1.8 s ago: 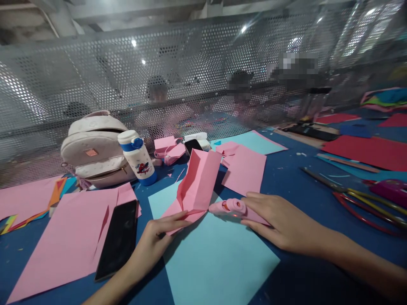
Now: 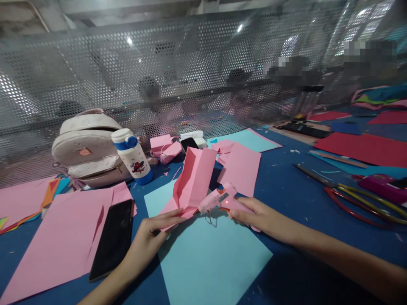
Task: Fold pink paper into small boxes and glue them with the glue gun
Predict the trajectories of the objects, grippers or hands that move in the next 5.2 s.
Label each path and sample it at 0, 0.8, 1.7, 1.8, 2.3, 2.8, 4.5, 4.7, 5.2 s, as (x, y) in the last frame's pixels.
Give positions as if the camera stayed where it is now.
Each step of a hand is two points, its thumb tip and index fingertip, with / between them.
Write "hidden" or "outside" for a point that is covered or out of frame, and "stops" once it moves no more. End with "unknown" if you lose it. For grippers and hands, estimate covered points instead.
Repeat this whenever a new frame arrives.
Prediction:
folded pink paper box: (192, 185) (192, 185) (191, 184) (191, 184) (189, 181) (188, 180) (200, 196) (200, 197) (196, 204)
pink glue gun: (226, 197) (226, 196) (230, 193) (230, 193) (232, 194) (234, 194) hidden (325, 190) (325, 190)
left hand: (175, 223)/(185, 217) (174, 223)/(185, 217) (172, 223)/(185, 217) (172, 223)/(185, 217) (171, 217)/(180, 212) (171, 216)/(178, 210) (176, 240)/(194, 234) stops
right hand: (225, 210)/(225, 215) (226, 209)/(222, 211) (230, 205)/(225, 200) (231, 205)/(225, 199) (231, 205)/(230, 201) (232, 204)/(229, 200) unknown

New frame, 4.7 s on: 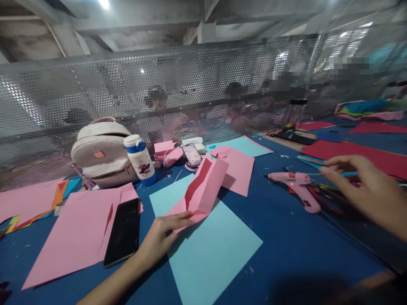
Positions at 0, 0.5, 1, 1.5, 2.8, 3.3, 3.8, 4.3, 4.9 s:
folded pink paper box: (200, 191) (197, 197) (199, 196) (208, 197) (212, 199) stops
left hand: (182, 227)/(196, 222) (181, 227)/(196, 223) (180, 196)/(169, 168) (191, 213)/(196, 194) (200, 226)/(206, 201) (203, 228)/(207, 201) unknown
right hand: (313, 170)/(320, 168) (204, 201)/(202, 204) (204, 202)/(203, 204) (204, 201)/(207, 204) (207, 199)/(210, 202) (206, 201)/(209, 205) (207, 202)/(209, 203) stops

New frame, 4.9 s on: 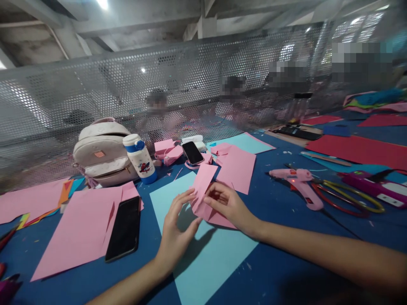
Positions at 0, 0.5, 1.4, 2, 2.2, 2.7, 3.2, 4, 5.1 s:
folded pink paper box: (207, 196) (210, 199) (209, 200) (209, 197) (211, 197) (209, 196) (210, 199) (211, 199) (210, 206)
left hand: (199, 215)/(197, 198) (194, 214)/(193, 213) (198, 219)/(204, 203) (199, 218)/(201, 196) (198, 215)/(197, 193) (193, 210)/(191, 212) (188, 207)/(189, 212) unknown
right hand: (202, 198)/(205, 198) (203, 205)/(199, 201) (203, 202)/(204, 201) (203, 198)/(203, 195) (205, 195)/(203, 192) (206, 193)/(205, 193) (206, 195)/(206, 196) (206, 197)/(207, 197) (199, 216)/(199, 216)

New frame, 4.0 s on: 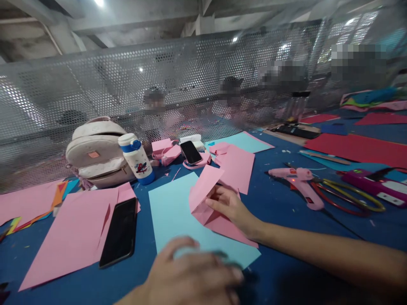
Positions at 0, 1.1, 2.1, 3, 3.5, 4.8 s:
folded pink paper box: (210, 202) (210, 208) (211, 205) (200, 200) (185, 193) (173, 177)
right hand: (205, 200)/(206, 199) (197, 219)/(197, 219) (197, 224)/(197, 221) (192, 200)/(187, 192) (178, 195)/(176, 190) (184, 194)/(181, 193)

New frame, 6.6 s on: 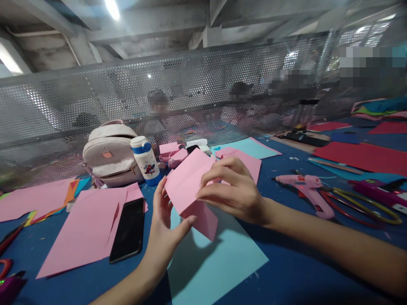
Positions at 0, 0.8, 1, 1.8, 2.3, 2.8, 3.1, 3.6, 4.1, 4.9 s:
folded pink paper box: (191, 187) (195, 194) (196, 196) (201, 196) (201, 194) (210, 205) (210, 200) (210, 199) (203, 196) (203, 195)
left hand: (194, 210)/(166, 177) (192, 206)/(170, 177) (193, 208)/(172, 178) (197, 210)/(174, 179) (198, 211)/(174, 179) (204, 214)/(184, 181) (202, 213)/(184, 182) (206, 218)/(180, 182) (201, 213)/(173, 178) (197, 209)/(179, 180)
right hand: (199, 194)/(198, 195) (200, 188)/(199, 189) (199, 195)/(198, 193) (199, 197)/(197, 195) (199, 200)/(195, 199) (203, 191)/(199, 195) (201, 198)/(196, 196) (200, 196)/(198, 199) (197, 202)/(195, 203) (196, 199)/(194, 198)

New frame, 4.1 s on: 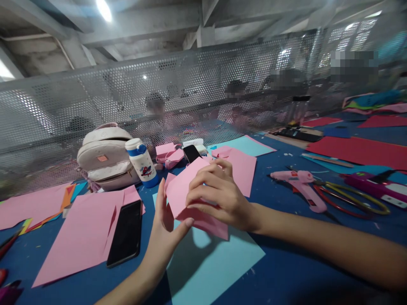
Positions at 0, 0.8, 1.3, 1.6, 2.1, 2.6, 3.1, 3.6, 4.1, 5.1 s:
left hand: (194, 213)/(167, 178) (190, 209)/(173, 181) (191, 209)/(171, 179) stops

